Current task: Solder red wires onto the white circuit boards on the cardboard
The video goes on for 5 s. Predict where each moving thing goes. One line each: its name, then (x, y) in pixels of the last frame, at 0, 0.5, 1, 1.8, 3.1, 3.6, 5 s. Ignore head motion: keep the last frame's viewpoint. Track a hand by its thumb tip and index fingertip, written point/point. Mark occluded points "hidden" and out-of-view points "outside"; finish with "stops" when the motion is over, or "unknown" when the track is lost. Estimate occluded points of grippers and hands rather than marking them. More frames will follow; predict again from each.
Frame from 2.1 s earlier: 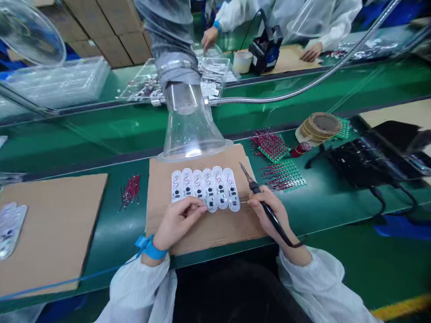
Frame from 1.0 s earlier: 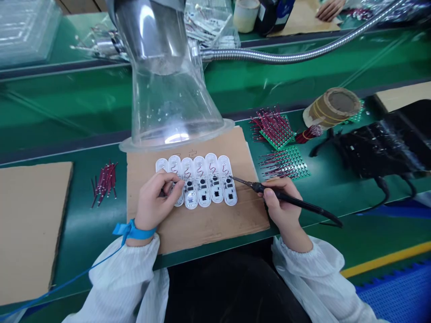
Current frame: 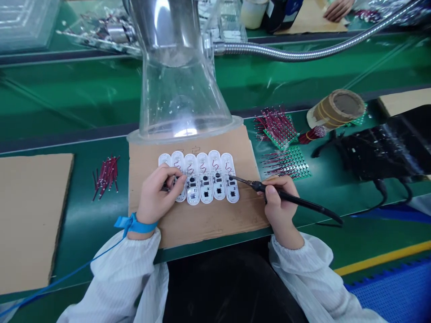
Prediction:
black soldering iron: (273, 190) (271, 190) (271, 191) (263, 187) (257, 189) (250, 190) (243, 191)
thin solder wire: (194, 177) (194, 176) (197, 175) (189, 169) (189, 171) (182, 169) (183, 171)
left hand: (183, 176)/(182, 179) (183, 177)/(183, 179) (186, 178)/(187, 181) (178, 170)/(177, 174) (179, 171)/(178, 175) (171, 168)/(170, 171) (171, 169)/(171, 174)
right hand: (266, 184)/(264, 187) (263, 185)/(262, 186) (262, 185)/(262, 187) (256, 180)/(256, 182) (245, 184)/(247, 183) (240, 184)/(240, 184) (230, 186)/(232, 184)

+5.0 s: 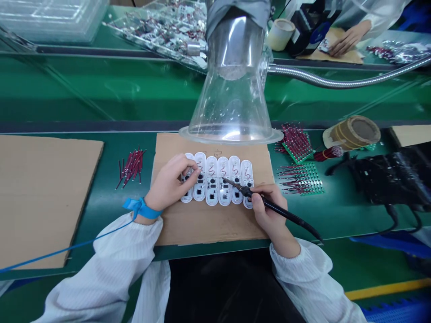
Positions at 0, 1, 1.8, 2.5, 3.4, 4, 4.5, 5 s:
black soldering iron: (261, 199) (252, 198) (248, 198) (242, 194) (238, 191) (234, 191) stops
thin solder wire: (206, 172) (197, 173) (194, 172) (187, 169) (186, 169) (184, 169) (178, 168) (178, 168)
left hand: (196, 170)/(195, 174) (187, 171)/(187, 174) (185, 170)/(184, 173) (177, 166)/(176, 169) (177, 167)/(175, 169) (175, 166)/(173, 169) (170, 165)/(166, 167) (171, 165)/(168, 168)
right hand: (249, 193)/(250, 191) (243, 191)/(243, 191) (238, 193)/(239, 192) (233, 187)/(233, 187) (228, 186)/(230, 185) (223, 186)/(225, 186) stops

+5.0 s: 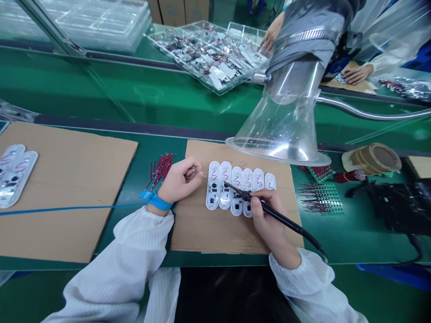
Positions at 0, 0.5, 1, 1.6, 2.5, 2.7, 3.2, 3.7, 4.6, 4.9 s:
black soldering iron: (261, 205) (261, 205) (253, 204) (252, 202) (276, 218) (293, 227) (288, 244) (315, 254) (331, 256) (330, 255)
thin solder wire: (207, 177) (207, 177) (208, 178) (206, 177) (215, 184) (228, 194) (268, 229) (238, 200) (245, 209) (245, 209)
left hand: (201, 173)/(198, 176) (200, 173)/(198, 176) (201, 175)/(200, 177) (198, 174)/(197, 176) (211, 185)/(206, 185) (225, 195)/(220, 197) (267, 230)/(261, 231) (232, 197)/(230, 200) (235, 202)/(236, 207) (235, 202)/(236, 208)
right hand: (250, 197)/(251, 198) (251, 197)/(252, 197) (242, 197)/(242, 196) (240, 195)/(241, 195) (265, 214)/(262, 206) (280, 223)/(270, 212) (273, 231)/(268, 230) (296, 239)/(297, 234) (324, 245)/(315, 246) (324, 245)/(316, 245)

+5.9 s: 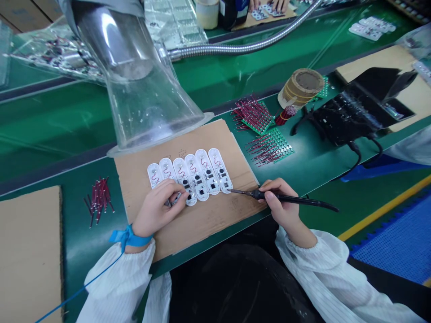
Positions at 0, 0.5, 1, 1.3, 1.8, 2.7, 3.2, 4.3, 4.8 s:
black soldering iron: (274, 196) (273, 196) (274, 196) (269, 192) (264, 195) (261, 195) (260, 196) (241, 206) (239, 206)
thin solder wire: (195, 192) (195, 192) (196, 192) (187, 189) (190, 191) (190, 191) (190, 192) (171, 198) (172, 198)
left hand: (185, 192)/(184, 198) (184, 191)/(184, 198) (185, 192)/(185, 197) (176, 189)/(176, 196) (180, 190)/(180, 196) (179, 191)/(179, 196) (179, 191)/(178, 198) (161, 197)/(159, 202) (162, 197)/(160, 203)
right hand: (264, 191)/(261, 192) (263, 192)/(260, 192) (266, 191)/(262, 192) (261, 185)/(257, 188) (255, 188)/(253, 192) (251, 190)/(250, 192) (249, 191)/(249, 192) (232, 201)/(231, 200) (229, 203)/(229, 201)

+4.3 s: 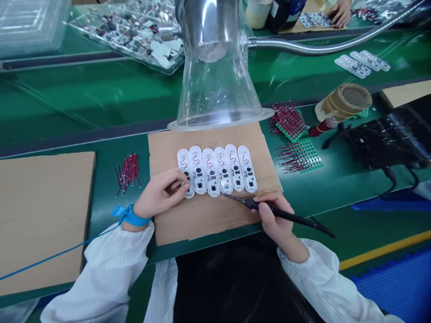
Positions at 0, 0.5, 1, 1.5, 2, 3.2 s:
black soldering iron: (266, 209) (264, 208) (263, 208) (260, 209) (259, 208) (286, 197)
thin solder wire: (197, 187) (198, 187) (197, 187) (196, 188) (196, 188) (163, 193)
left hand: (188, 184)/(185, 188) (188, 184)/(186, 190) (187, 184)/(185, 190) (187, 185)/(186, 189) (187, 185)/(186, 190) (144, 186)/(149, 183)
right hand: (257, 203)/(255, 201) (253, 204)/(253, 201) (252, 205)/(251, 201) (249, 206)/(248, 201) (248, 207)/(248, 201) (273, 192)/(272, 185)

